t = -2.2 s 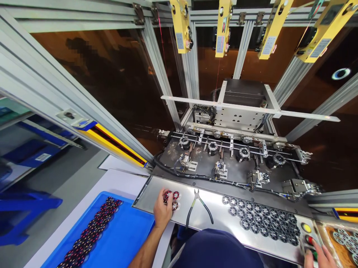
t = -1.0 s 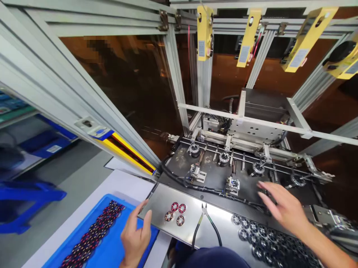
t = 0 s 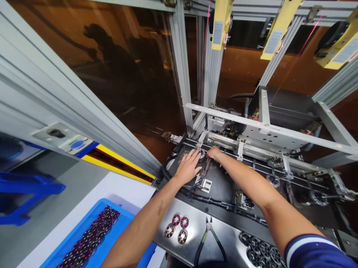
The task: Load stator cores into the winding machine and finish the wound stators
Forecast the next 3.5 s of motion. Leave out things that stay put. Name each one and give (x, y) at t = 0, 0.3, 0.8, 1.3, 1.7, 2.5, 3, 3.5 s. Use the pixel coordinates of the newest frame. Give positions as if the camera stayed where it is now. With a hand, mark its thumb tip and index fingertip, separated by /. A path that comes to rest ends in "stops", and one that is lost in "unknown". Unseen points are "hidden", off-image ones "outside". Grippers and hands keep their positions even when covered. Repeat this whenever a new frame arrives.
left hand: (200, 166)/(203, 154) (199, 167)/(203, 156) (199, 168)/(203, 157) (214, 179)/(214, 164) (235, 182)/(237, 169) (231, 184)/(237, 171) (271, 190)/(267, 179) (271, 203)/(278, 187)
right hand: (202, 146)/(205, 145) (200, 149)/(203, 148) (231, 167)/(234, 168) (233, 175)/(234, 171) (234, 162)/(236, 160) (265, 176)/(265, 177) (277, 192)/(275, 186) (269, 172)/(270, 170)

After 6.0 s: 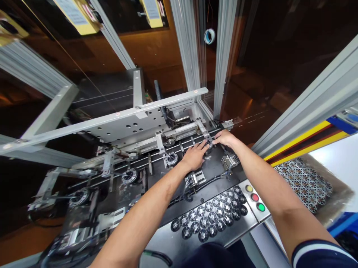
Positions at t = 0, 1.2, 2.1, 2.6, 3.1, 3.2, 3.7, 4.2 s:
left hand: (202, 161)/(209, 146) (200, 162)/(210, 146) outside outside outside outside unknown
right hand: (211, 136)/(213, 136) (215, 132)/(217, 130) unknown

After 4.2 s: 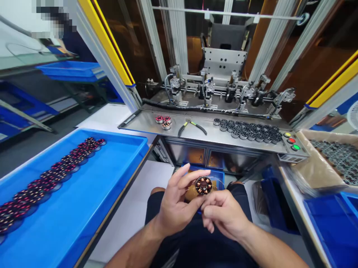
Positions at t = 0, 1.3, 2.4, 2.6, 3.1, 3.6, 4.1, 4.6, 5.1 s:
copper-wound stator: (204, 186) (202, 184) (204, 195) (208, 197) (205, 191) (207, 194) (208, 198) (207, 197) (211, 197)
left hand: (202, 196)/(187, 166) (208, 194)/(205, 171) (208, 201)/(208, 183) (210, 204)/(212, 186) (211, 200)/(210, 182) (212, 204)/(211, 183) (213, 211)/(214, 188) (212, 208)/(213, 186) (217, 212)/(216, 187)
right hand: (204, 215)/(200, 213) (208, 193)/(212, 198) (219, 189)/(217, 191) (218, 190)/(219, 194) (219, 195)/(219, 190) (221, 194)/(221, 201) (223, 201)/(221, 196) (224, 202)/(222, 201) (222, 211)/(222, 192)

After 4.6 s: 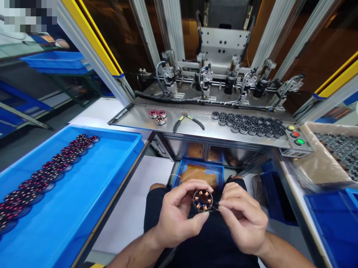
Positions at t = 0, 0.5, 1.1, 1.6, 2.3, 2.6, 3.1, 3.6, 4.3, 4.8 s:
copper-wound stator: (202, 201) (206, 201) (210, 197) (209, 192) (212, 192) (211, 203) (216, 201) (221, 202) (211, 215) hidden
left hand: (208, 212)/(208, 190) (212, 219)/(212, 190) (218, 212)/(212, 186) (221, 213)/(206, 178) (198, 211)/(201, 197) (198, 207)/(210, 196) (195, 220)/(198, 193) (217, 208)/(219, 198) (185, 199)/(214, 200) (161, 212)/(188, 192)
right hand: (221, 206)/(218, 206) (219, 217)/(218, 198) (227, 207)/(221, 206) (224, 194)/(219, 198) (226, 188)/(223, 196) (226, 201)/(222, 206) (230, 197)/(228, 204) (235, 218)/(234, 198) (227, 209)/(218, 214) unknown

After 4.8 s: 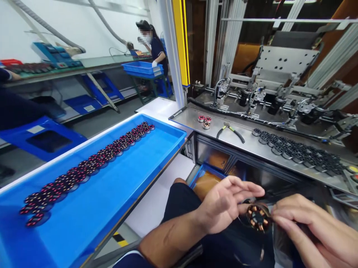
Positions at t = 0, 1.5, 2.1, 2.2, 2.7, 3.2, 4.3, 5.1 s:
copper-wound stator: hidden (256, 198) (265, 203) (265, 203) (259, 204) (259, 213) (231, 192) (210, 183)
green and black cutting pliers: (229, 130) (229, 130) (229, 130) (229, 130) (229, 130) (229, 130) (229, 130) (238, 132)
left hand: (235, 203)/(245, 197) (253, 210)/(247, 194) (256, 216)/(247, 180) (255, 215)/(248, 186) (252, 215)/(266, 197) (255, 224)/(264, 210) (229, 202)/(234, 186) (206, 182)/(208, 176)

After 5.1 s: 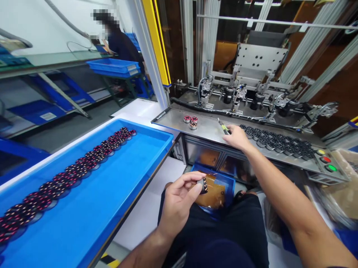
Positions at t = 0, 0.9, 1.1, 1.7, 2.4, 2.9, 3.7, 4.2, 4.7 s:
copper-wound stator: (202, 185) (227, 185) (226, 185) (228, 189) (229, 192) (230, 194) (232, 198) stops
green and black cutting pliers: (225, 129) (244, 219) (242, 225) (243, 221) (242, 224) (245, 220) (254, 217) (258, 229) (253, 225)
left hand: (199, 184)/(200, 178) (229, 193)/(227, 178) (228, 192)/(227, 178) (229, 196)/(228, 179) (227, 197)/(231, 191) (228, 203)/(232, 194) (227, 209)/(232, 190) (224, 204)/(236, 194) (218, 207)/(225, 193)
right hand: (226, 139)/(225, 131) (249, 245)/(240, 205) (248, 250)/(238, 209) (248, 242)/(240, 208) (248, 246)/(240, 208) (250, 241)/(242, 207) (257, 236)/(250, 203) (277, 267)/(261, 219) (268, 263)/(256, 216)

